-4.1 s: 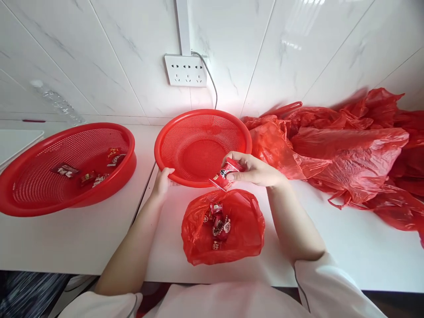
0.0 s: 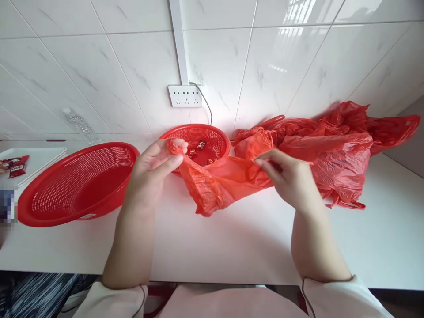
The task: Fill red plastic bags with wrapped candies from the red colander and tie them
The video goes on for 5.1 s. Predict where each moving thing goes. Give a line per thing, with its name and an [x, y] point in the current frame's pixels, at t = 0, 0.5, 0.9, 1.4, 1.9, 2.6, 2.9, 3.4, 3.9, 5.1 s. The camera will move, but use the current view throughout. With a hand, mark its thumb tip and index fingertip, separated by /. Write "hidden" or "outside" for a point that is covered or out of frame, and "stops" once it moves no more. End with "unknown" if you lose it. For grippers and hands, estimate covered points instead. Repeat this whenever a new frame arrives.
red plastic bag: [215, 184] [209, 179] [209, 197] [207, 187] [213, 178] [223, 187] [226, 190] [248, 206] [415, 219] [387, 191]
left hand: [183, 156]/[182, 144] [195, 144]/[193, 129] [220, 166]/[221, 174] [213, 157]/[223, 162] [208, 163]/[215, 164] [178, 179]/[171, 187] [184, 189]/[178, 193] [186, 182]/[185, 187] [192, 188]/[189, 193] [196, 192]/[193, 198]
right hand: [260, 165]/[257, 164] [255, 154]/[255, 157] [214, 167]/[202, 163] [228, 181]/[224, 183] [225, 158]/[215, 146] [257, 170]/[255, 165] [267, 179]/[260, 172] [252, 202]/[240, 199] outside [265, 146]/[266, 147]

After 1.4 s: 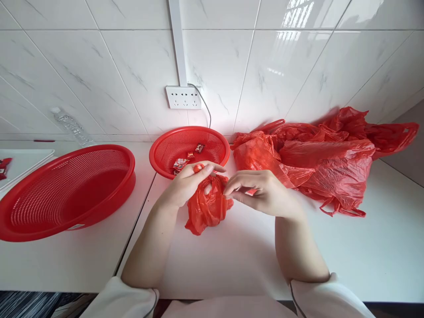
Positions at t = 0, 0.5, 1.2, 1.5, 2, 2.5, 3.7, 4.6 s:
red plastic bag: [209, 204] [216, 195] [225, 201] [227, 202] [251, 220] [419, 229] [407, 211] [407, 211]
red plastic bag: hidden hidden hidden hidden hidden hidden [263, 152] [226, 223]
left hand: [214, 167]/[224, 171] [208, 172]/[216, 173] [176, 188]/[167, 197] [181, 198]/[175, 203] [184, 190]/[182, 195] [190, 196]/[187, 202] [194, 201]/[190, 206] [188, 198]/[185, 177]
right hand: [231, 194]/[226, 196] [227, 167]/[216, 154] [259, 178]/[257, 173] [269, 187]/[262, 179] [254, 212]/[241, 209] outside [265, 151]/[267, 152] [245, 200]/[246, 206]

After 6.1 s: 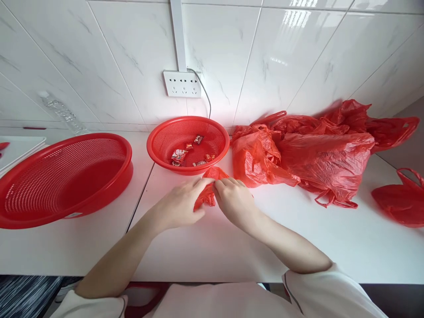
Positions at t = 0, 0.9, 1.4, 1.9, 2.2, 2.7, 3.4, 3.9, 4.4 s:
red plastic colander: [188, 144] [188, 144] [188, 144] [188, 144] [188, 144] [188, 144] [190, 144] [187, 136] [195, 134]
red plastic bag: [209, 187] [220, 190] [213, 188] [208, 198] [205, 196] [205, 201] [202, 204] stops
left hand: [203, 203]/[217, 185] [195, 182]/[204, 174] [198, 203]/[203, 204] [177, 204]/[182, 198] [198, 202]/[198, 198] [180, 214]/[190, 203] [181, 162]/[191, 178] [181, 172]/[181, 170] [185, 176]/[185, 174]

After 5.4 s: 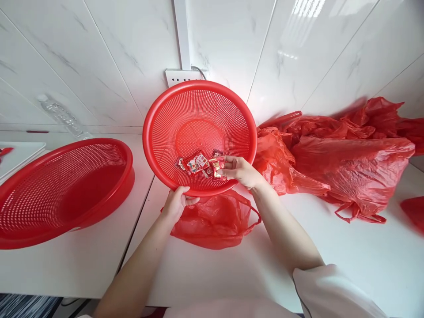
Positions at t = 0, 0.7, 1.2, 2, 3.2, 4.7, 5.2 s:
red plastic colander: [200, 139] [203, 143] [205, 142] [202, 138] [201, 136] [202, 138] [216, 141]
red and gold wrapped candy: [217, 166] [211, 221] [211, 221] [211, 221] [211, 221] [211, 221] hidden
small orange-red wrapped candy: [222, 171] [222, 171] [218, 180] [213, 191] [193, 227] stops
dark red and white wrapped candy: [217, 155] [217, 155] [217, 155] [217, 155] [211, 175] [206, 217] [206, 217]
dark red Coco candy bar: [207, 172] [207, 172] [207, 172] [207, 172] hidden hidden [216, 178]
left hand: [191, 187]/[191, 182] [195, 189]/[194, 185] [195, 188]/[193, 188] [193, 187]/[194, 183] [192, 187]/[191, 182] [192, 187]/[193, 183] [197, 191]/[193, 191]
right hand: [218, 172]/[213, 161] [213, 179]/[211, 178] [219, 182]/[211, 180] [218, 194]/[209, 187] [214, 180]/[211, 180] [212, 188]/[208, 192] [219, 178]/[217, 180]

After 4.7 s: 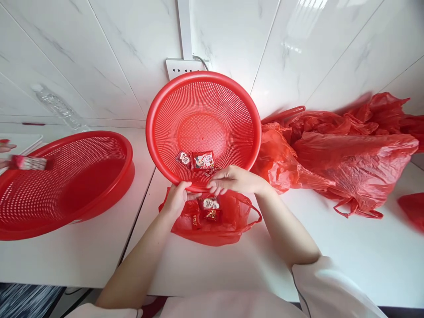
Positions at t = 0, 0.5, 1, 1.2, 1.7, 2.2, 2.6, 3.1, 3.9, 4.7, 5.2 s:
red plastic colander: [203, 132] [218, 135] [211, 130] [208, 131] [218, 135] [221, 140] [217, 136] [220, 140] [212, 136] [212, 137] [233, 137]
dark red Coco candy bar: hidden [217, 173] [216, 174] [214, 177] [198, 228] stops
red and white snack packet: [203, 160] [203, 160] [203, 160] [203, 160] [211, 166] [214, 170] [211, 174] [212, 178] [215, 166] [205, 229] [205, 229]
small white and red candy: [184, 158] [184, 158] [184, 158] [184, 158] [184, 158] [184, 158] [184, 158] [184, 158] [184, 158] [184, 158] [202, 173]
left hand: [193, 181]/[194, 177] [198, 185]/[195, 185] [195, 183]/[194, 181] [194, 182]/[194, 180] [199, 184]/[199, 183] [202, 187]/[202, 188] [198, 185]/[197, 183] [199, 186]/[198, 184] [194, 183]/[196, 180] [195, 183]/[197, 182] [204, 189]/[207, 188]
right hand: [214, 182]/[209, 186] [220, 173]/[217, 175] [219, 169]/[212, 171] [218, 174]/[211, 175] [217, 170]/[215, 157] [215, 173]/[219, 165] [212, 180]/[212, 169] [213, 183]/[211, 179] [220, 161]/[217, 160] [208, 185]/[197, 184] [202, 179]/[196, 168]

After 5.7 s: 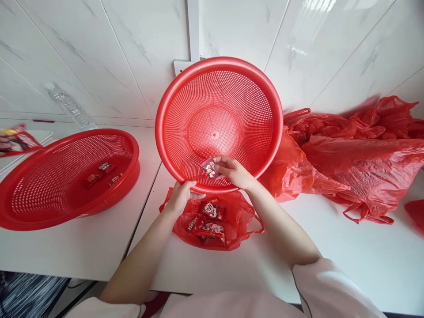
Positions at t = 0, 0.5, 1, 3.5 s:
red plastic colander: [219, 125] [200, 129] [206, 124] [65, 195]
left hand: [197, 180]/[198, 177] [189, 176]/[190, 174] [170, 167]/[184, 169] unknown
right hand: [214, 166]/[210, 164] [220, 183]/[209, 179] [236, 161]/[239, 153] unknown

